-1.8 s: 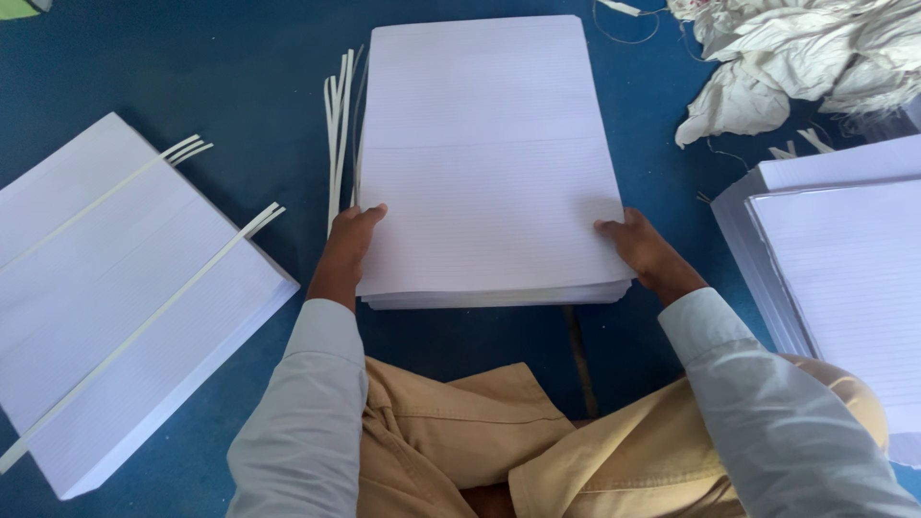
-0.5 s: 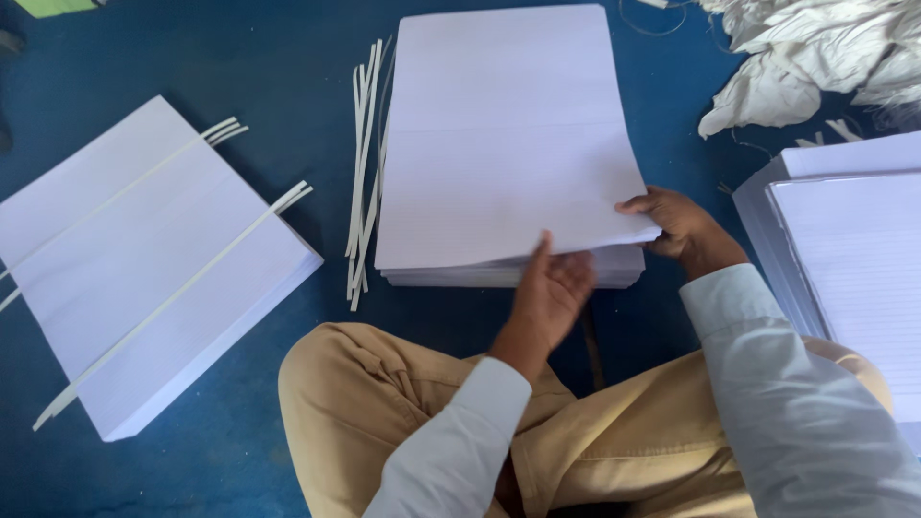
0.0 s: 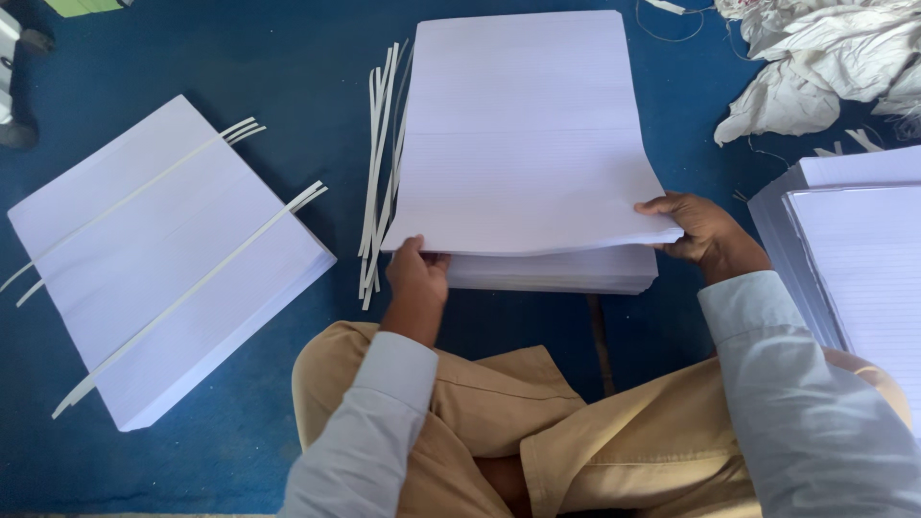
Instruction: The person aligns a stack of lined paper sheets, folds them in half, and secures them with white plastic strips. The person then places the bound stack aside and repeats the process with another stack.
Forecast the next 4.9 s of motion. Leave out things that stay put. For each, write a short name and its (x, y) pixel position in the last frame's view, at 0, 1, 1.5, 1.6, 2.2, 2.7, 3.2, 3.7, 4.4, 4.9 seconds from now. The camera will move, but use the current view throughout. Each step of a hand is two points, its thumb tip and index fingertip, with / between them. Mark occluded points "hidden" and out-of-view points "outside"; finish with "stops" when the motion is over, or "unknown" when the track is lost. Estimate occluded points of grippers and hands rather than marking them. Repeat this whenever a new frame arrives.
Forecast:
left hand: (419, 237)/(418, 233) (426, 224)/(402, 221) (422, 208)/(407, 214) (422, 196)/(408, 206) (431, 109)/(413, 127) (437, 105)/(421, 119) (449, 99)/(426, 112) (439, 102)/(417, 105) (445, 91)/(430, 100) (450, 84)/(437, 86)
right hand: (639, 202)/(636, 200) (629, 203)/(645, 217) (626, 202)/(638, 214) (627, 191)/(628, 208) (629, 101)/(630, 117) (610, 111)/(636, 113) (608, 84)/(641, 95) (612, 89)/(626, 95) (594, 90)/(606, 94) (592, 86)/(613, 85)

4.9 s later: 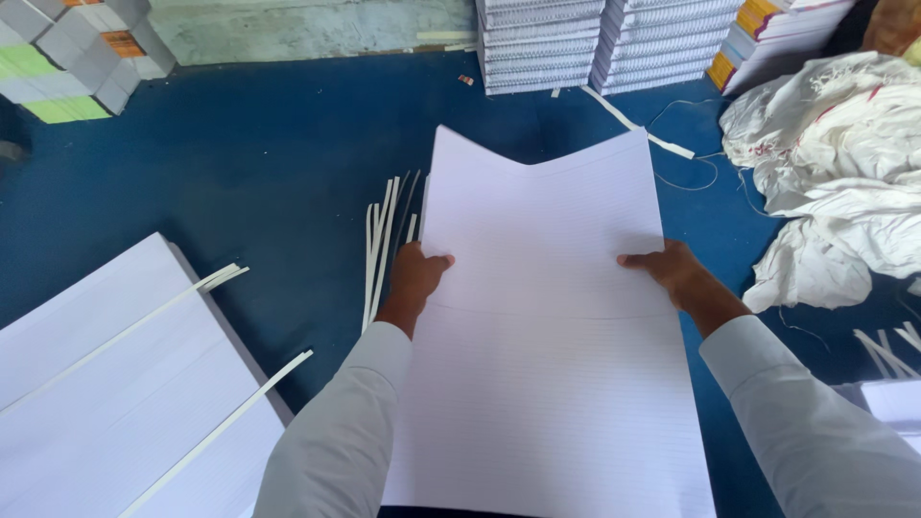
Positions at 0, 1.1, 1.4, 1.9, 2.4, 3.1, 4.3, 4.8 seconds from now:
batch of lined white paper sheets: (547, 315) (609, 240) (607, 259) (596, 265) (594, 269) (596, 262) (602, 269) (600, 256)
left hand: (451, 256)/(435, 250) (400, 173)/(370, 155) (412, 234)/(384, 205) (407, 254)/(375, 228) (415, 256)/(383, 229) (411, 249)/(386, 229) (416, 250)/(382, 235) (422, 249)/(390, 227)
right hand: (618, 260)/(639, 251) (806, 143)/(834, 89) (781, 201)/(823, 146) (772, 229)/(790, 190) (755, 231)/(815, 182) (767, 224)/(787, 185) (795, 232)/(812, 195) (789, 217)/(806, 174)

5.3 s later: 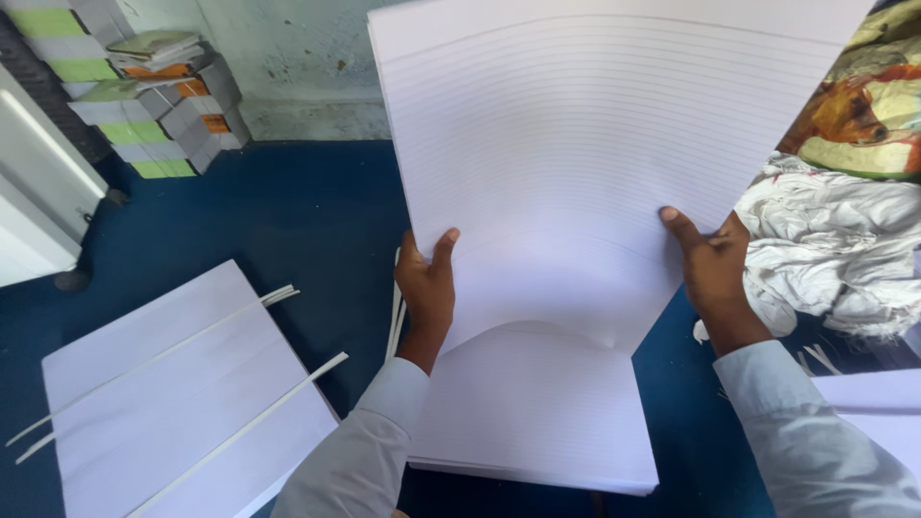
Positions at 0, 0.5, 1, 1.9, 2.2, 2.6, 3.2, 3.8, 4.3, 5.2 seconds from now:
batch of lined white paper sheets: (561, 235) (558, 239) (556, 240) (538, 333) (534, 330) (534, 333) (536, 332) stops
left hand: (457, 234)/(444, 239) (462, 243)/(435, 230) (454, 231)/(433, 237) (464, 301)/(446, 302) (459, 302)/(444, 307) (452, 302)/(434, 308) (456, 308)/(428, 307) (443, 302)/(441, 317) (438, 322)/(432, 325) (443, 306)/(442, 310)
right hand: (667, 216)/(676, 204) (658, 227)/(668, 213) (659, 214)/(675, 198) (598, 294)/(623, 292) (599, 294)/(611, 296) (609, 281)/(614, 310) (601, 293)/(631, 296) (617, 304)/(626, 317) (621, 319)/(625, 328) (624, 315)/(632, 322)

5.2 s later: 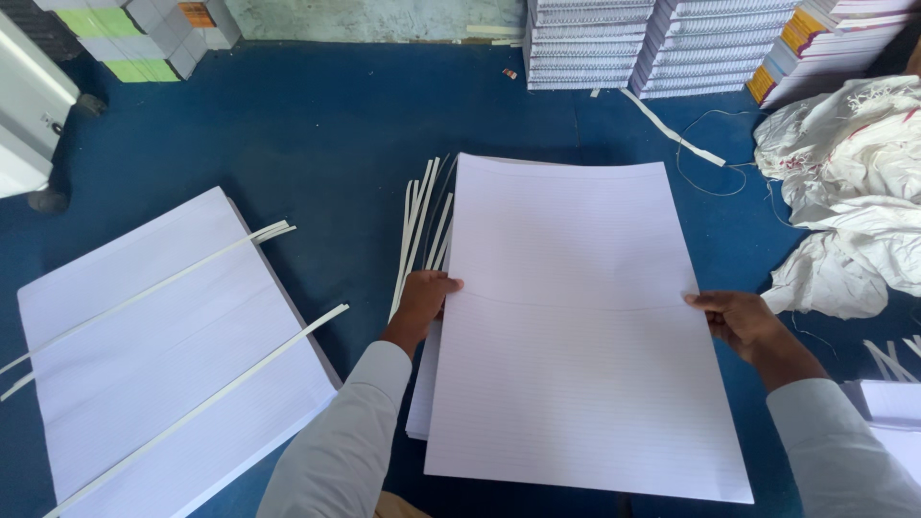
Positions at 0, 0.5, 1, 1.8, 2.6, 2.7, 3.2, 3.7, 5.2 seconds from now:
batch of lined white paper sheets: (574, 307) (545, 302) (390, 291) (145, 333) (149, 339) (158, 341) (183, 328) (190, 324) (177, 326)
left hand: (459, 280)/(459, 282) (426, 281)/(427, 286) (247, 293)/(257, 291) outside outside/(7, 387) (14, 391)/(19, 391) (45, 390)/(56, 391) (61, 384)/(72, 386) (38, 367)/(60, 383)
right hand: (682, 296)/(690, 303) (663, 273)/(667, 274) (495, 234)/(505, 232) (222, 237)/(239, 231) (222, 252)/(237, 246) (236, 258)/(251, 252) (274, 263)/(289, 257) (277, 264)/(293, 259) (212, 235)/(269, 246)

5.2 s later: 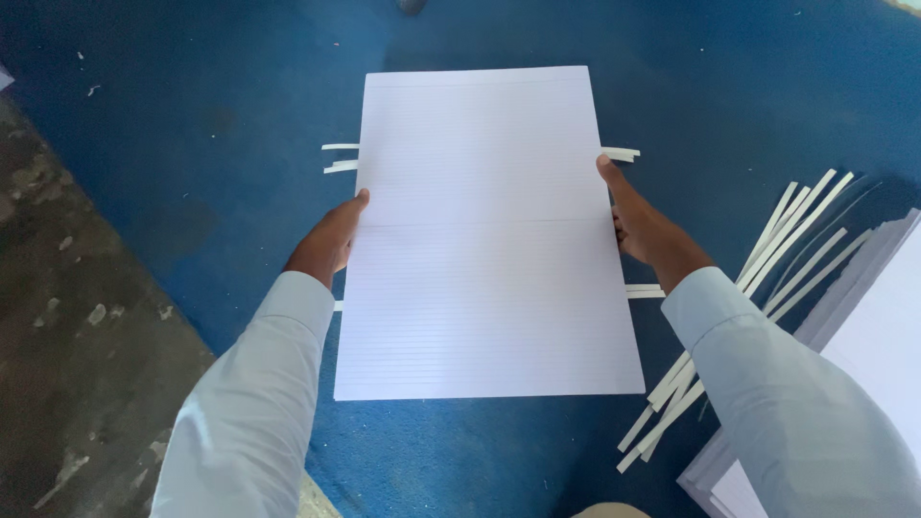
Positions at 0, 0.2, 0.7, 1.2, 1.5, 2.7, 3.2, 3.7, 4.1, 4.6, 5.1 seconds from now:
batch of lined white paper sheets: (482, 220) (481, 220) (478, 226) (478, 226) (478, 226) (476, 222) (472, 230) (478, 232) (475, 230) stops
left hand: (365, 191)/(357, 208) (358, 188)/(359, 206) (317, 267)/(322, 267) (326, 314)/(349, 328) (333, 320)/(351, 328) (364, 365)/(404, 373) (389, 370)/(401, 366) (398, 377)/(405, 367) (393, 377)/(396, 364) stops
right hand: (599, 158)/(601, 188) (614, 155)/(590, 216) (685, 217)/(662, 241) (643, 300)/(621, 329) (640, 299)/(624, 331) (638, 339)/(632, 364) (621, 371)/(625, 369) (628, 373)/(623, 376) (623, 373)/(616, 380) (621, 372)/(611, 392) (620, 370)/(613, 387)

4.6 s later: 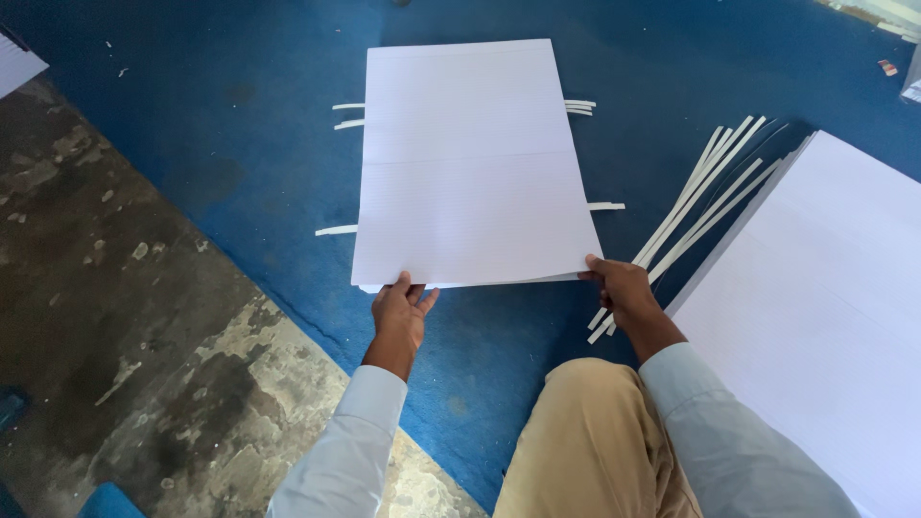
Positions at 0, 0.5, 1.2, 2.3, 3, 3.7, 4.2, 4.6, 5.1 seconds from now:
left hand: (406, 273)/(406, 270) (406, 272)/(408, 269) (404, 276)/(408, 274) (362, 282)/(365, 281) (360, 270)/(358, 283) (379, 240)/(371, 254) (329, 264)/(363, 276) (328, 262)/(372, 253) (350, 252)/(345, 262)
right hand: (590, 256)/(583, 275) (589, 256)/(584, 273) (587, 259)/(588, 273) (584, 258)/(591, 271) (583, 257)/(600, 266) (582, 222)/(584, 238) (606, 228)/(599, 255) (619, 239)/(583, 258) (607, 228)/(609, 248)

